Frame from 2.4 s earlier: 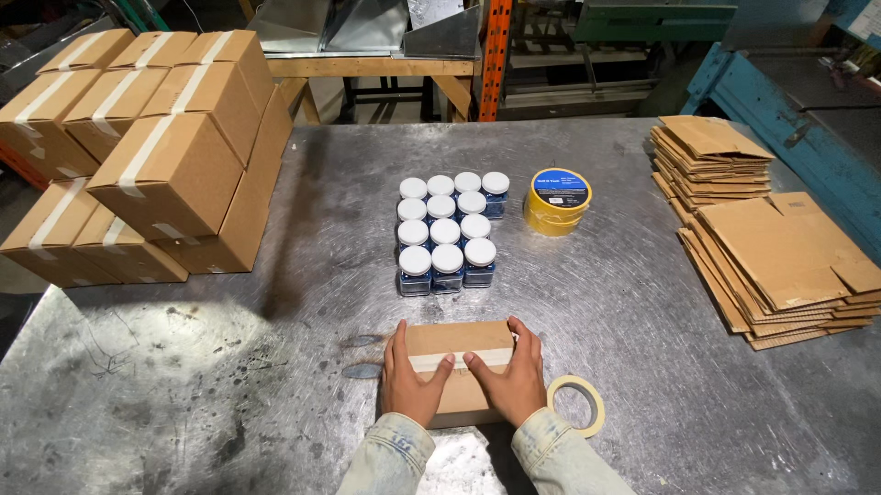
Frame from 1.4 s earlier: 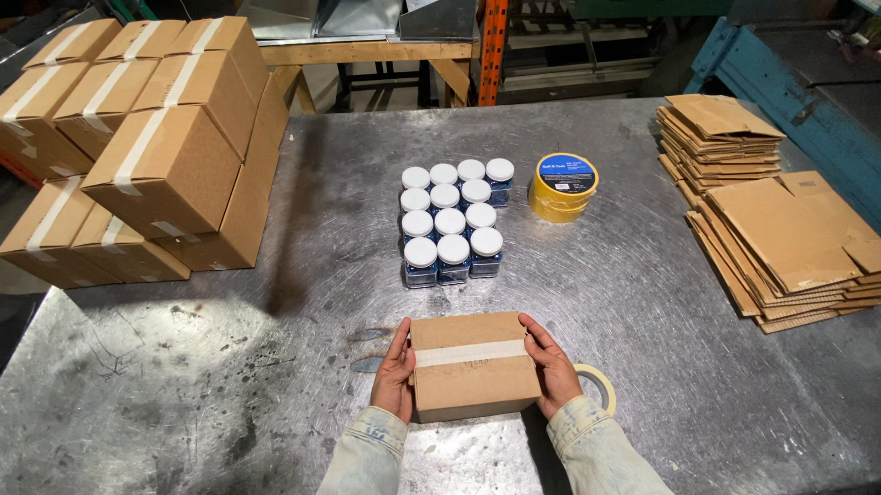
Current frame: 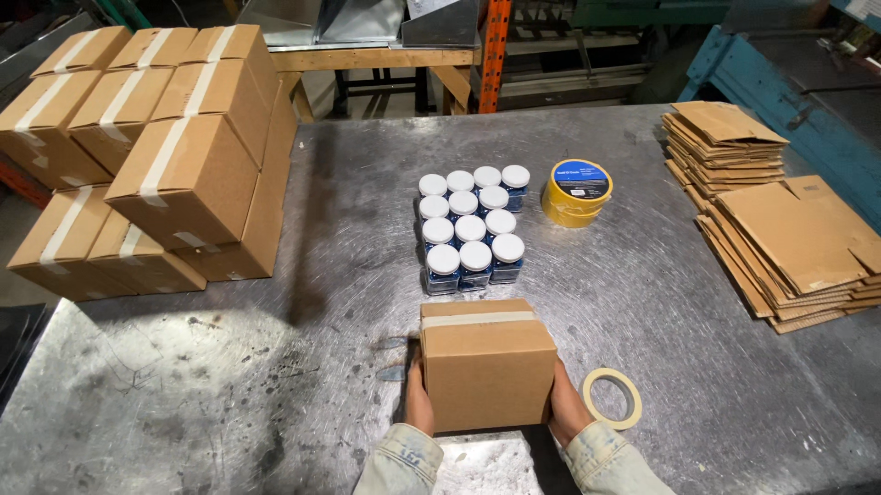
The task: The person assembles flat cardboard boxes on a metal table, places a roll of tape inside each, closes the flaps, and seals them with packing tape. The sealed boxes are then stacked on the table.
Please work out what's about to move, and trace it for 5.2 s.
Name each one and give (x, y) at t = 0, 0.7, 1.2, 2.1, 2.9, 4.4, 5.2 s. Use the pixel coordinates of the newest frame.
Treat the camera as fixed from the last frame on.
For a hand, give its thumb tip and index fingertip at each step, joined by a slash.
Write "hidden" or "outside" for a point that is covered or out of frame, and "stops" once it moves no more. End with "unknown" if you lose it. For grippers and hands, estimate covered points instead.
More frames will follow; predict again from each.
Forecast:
sealed cardboard box: (487, 364) (412, 457) outside outside outside (8, 186) (26, 145)
left hand: (414, 352)/(441, 350) outside/(333, 477) outside outside outside (76, 168)/(131, 169) (10, 222)/(31, 202)
right hand: (547, 352)/(520, 356) (462, 389)/(437, 399) outside outside outside (27, 272)/(99, 269) (102, 246)/(139, 253)

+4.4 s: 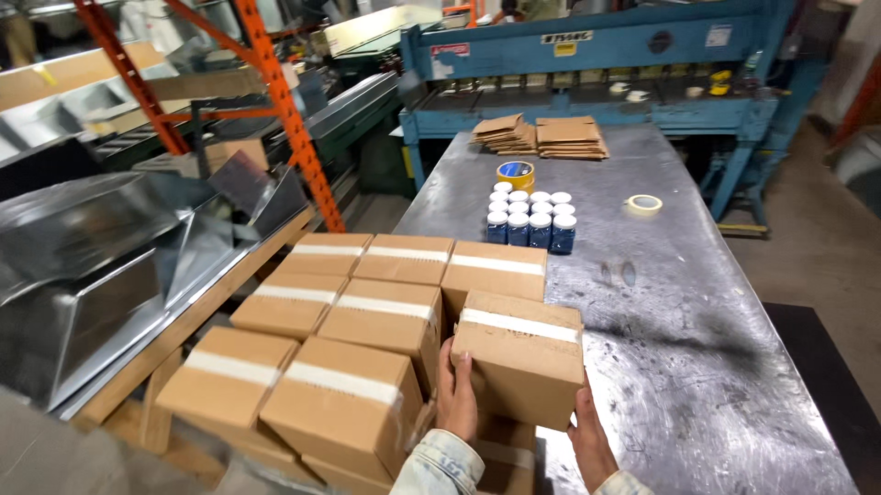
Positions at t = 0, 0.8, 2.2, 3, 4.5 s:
sealed cardboard box: (518, 352) (466, 338) (474, 335) hidden hidden
left hand: (461, 354)/(453, 338) (524, 403)/(528, 352) (610, 437)/(622, 407) outside outside
right hand: (587, 389)/(573, 359) (516, 400)/(538, 360) (685, 451)/(690, 424) outside outside

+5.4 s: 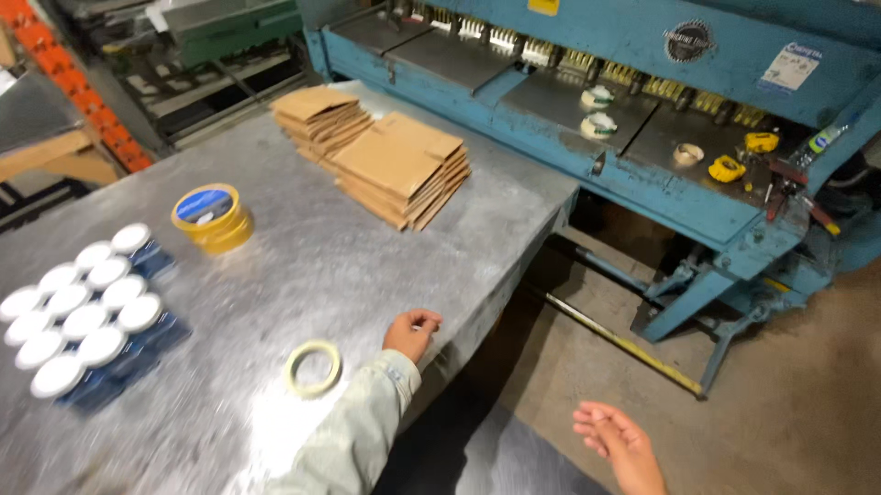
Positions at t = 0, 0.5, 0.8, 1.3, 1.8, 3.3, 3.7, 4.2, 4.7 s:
foldable cardboard box with printed stamp: (396, 151) (402, 152) (398, 161) (402, 152) (381, 189) (166, 435) (103, 451) (96, 491) (122, 483)
left hand: (431, 322)/(441, 323) (409, 211)/(414, 218) (400, 200)/(402, 214) (399, 191)/(399, 193) (363, 257)/(344, 246) outside/(37, 485) outside outside outside
right hand: (596, 413)/(580, 406) (551, 263)/(537, 267) (535, 204)/(526, 218) (507, 201)/(498, 210) (490, 179)/(480, 187) (186, 369)/(195, 346) (220, 330)/(208, 375) (158, 448)/(196, 409) (174, 430)/(199, 383)

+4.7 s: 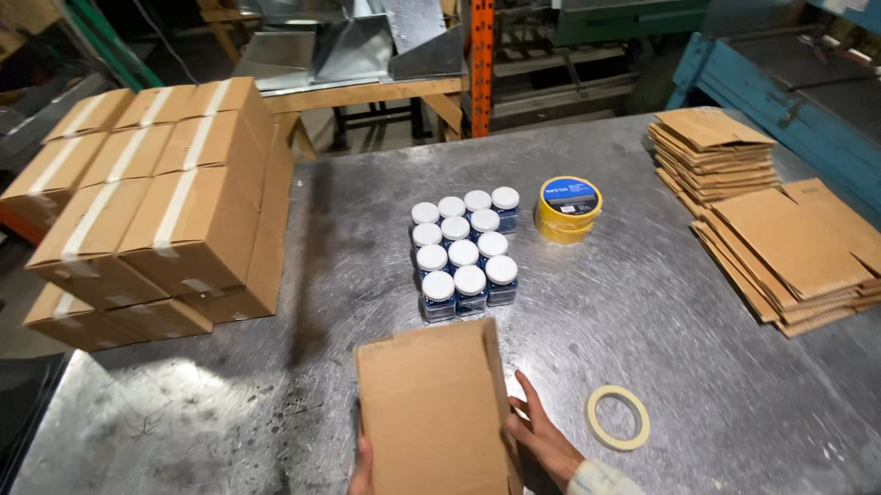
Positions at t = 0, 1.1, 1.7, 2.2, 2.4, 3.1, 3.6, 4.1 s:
foldable cardboard box with printed stamp: (435, 410) (519, 400) (538, 402) (531, 406) stops
left hand: (360, 442)/(372, 415) outside/(457, 386) (474, 397)/(479, 379) (478, 384)/(489, 369) (476, 382)/(476, 390) (491, 411)/(488, 417) (507, 408)/(503, 387) (504, 407)/(493, 402)
right hand: (512, 417)/(519, 373) (585, 404)/(580, 347) (590, 429)/(598, 392) (580, 456)/(560, 403) (581, 452)/(548, 419) (572, 404)/(562, 368) (581, 396)/(577, 395) (622, 427)/(657, 421)

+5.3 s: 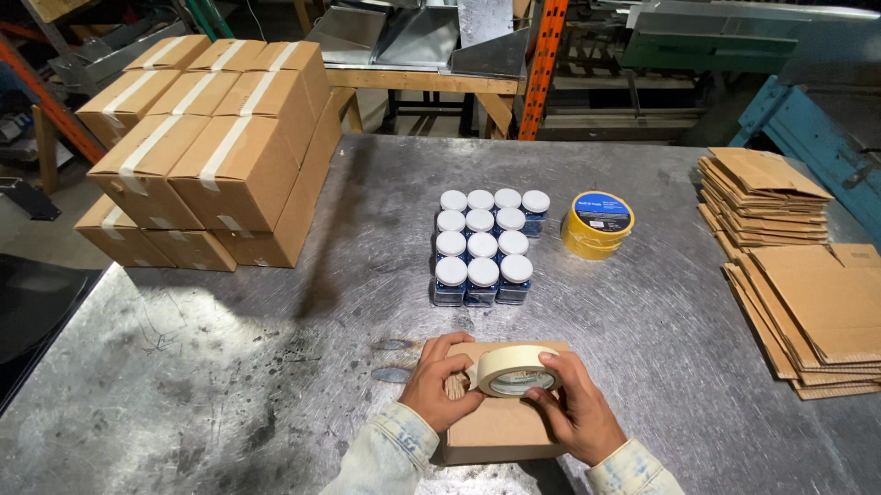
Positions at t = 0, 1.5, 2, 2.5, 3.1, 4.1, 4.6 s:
cream masking tape roll: (519, 371) (520, 367) (520, 375) (515, 375) (542, 368) (607, 387) (594, 395)
left hand: (481, 394)/(474, 382) (430, 378)/(428, 385) (426, 383)/(427, 392) (438, 384)/(419, 385) (487, 445)/(481, 336) (487, 407)/(484, 371) (496, 415)/(509, 360)
right hand: (534, 394)/(542, 357) (535, 388)/(552, 339) (543, 387)/(541, 348) (537, 387)/(537, 348) (576, 369)/(549, 339) (582, 374)/(580, 380) (576, 381)/(564, 381)

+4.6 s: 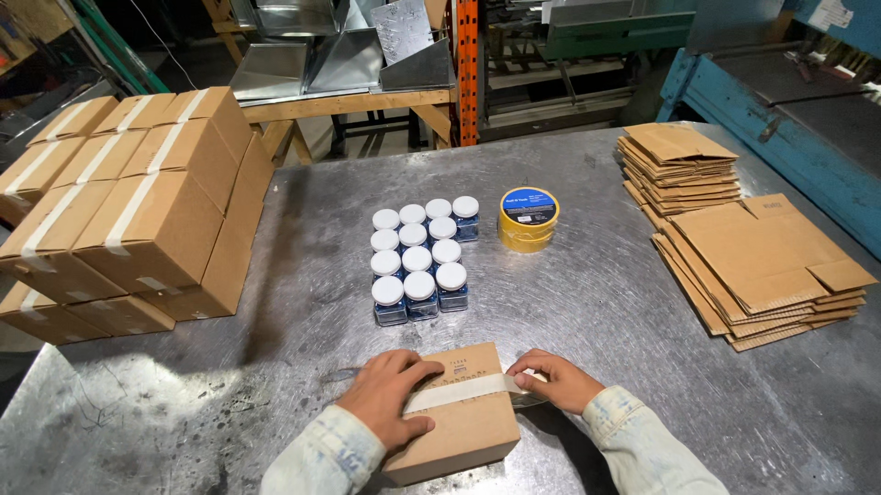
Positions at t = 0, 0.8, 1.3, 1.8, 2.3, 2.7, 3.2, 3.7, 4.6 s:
foldable cardboard box with printed stamp: (452, 412) (449, 418) (453, 418) (452, 418) (454, 421) (455, 407) (446, 406) (449, 408) (443, 394)
cream masking tape roll: (527, 389) (536, 392) (539, 396) (560, 417) (568, 434) (555, 429) stops
left hand: (433, 429)/(441, 371) (512, 375)/(495, 361) (506, 377)/(501, 363) (506, 381)/(500, 369) (527, 357)/(515, 328) (459, 374)/(432, 334) (408, 389)/(379, 355) (382, 394)/(376, 362) (333, 404)/(355, 392)
right hand: (516, 378)/(508, 379) (513, 381)/(510, 381) (518, 382)/(511, 379) (557, 392)/(553, 390) (572, 393)/(571, 385) (536, 371)/(544, 343) (465, 381)/(492, 335) (500, 370)/(497, 340) (548, 375)/(513, 363)

